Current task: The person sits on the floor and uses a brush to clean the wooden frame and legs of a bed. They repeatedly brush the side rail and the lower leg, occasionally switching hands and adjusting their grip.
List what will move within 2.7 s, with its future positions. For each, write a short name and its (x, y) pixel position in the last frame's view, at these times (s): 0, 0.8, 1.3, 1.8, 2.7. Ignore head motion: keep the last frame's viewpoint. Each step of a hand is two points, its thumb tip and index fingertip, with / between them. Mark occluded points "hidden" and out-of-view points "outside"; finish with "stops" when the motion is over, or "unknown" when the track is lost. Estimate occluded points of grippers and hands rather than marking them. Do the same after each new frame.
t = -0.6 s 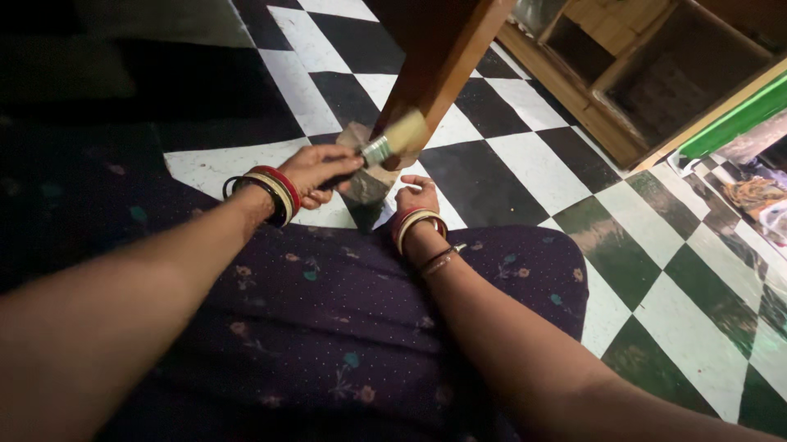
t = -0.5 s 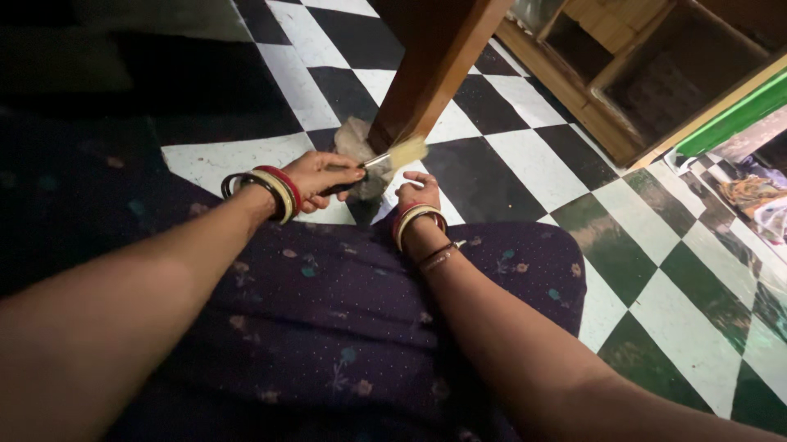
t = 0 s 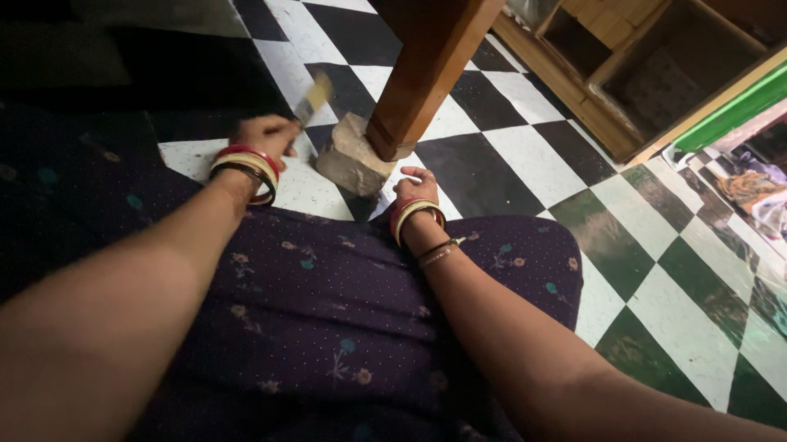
paintbrush with pale bristles: (305, 110) (280, 105) (364, 155) (352, 148) (364, 157)
left hand: (307, 129)/(306, 135) (288, 126)/(288, 132) (352, 171)/(347, 162) (333, 156)/(327, 149) (351, 169)/(344, 157)

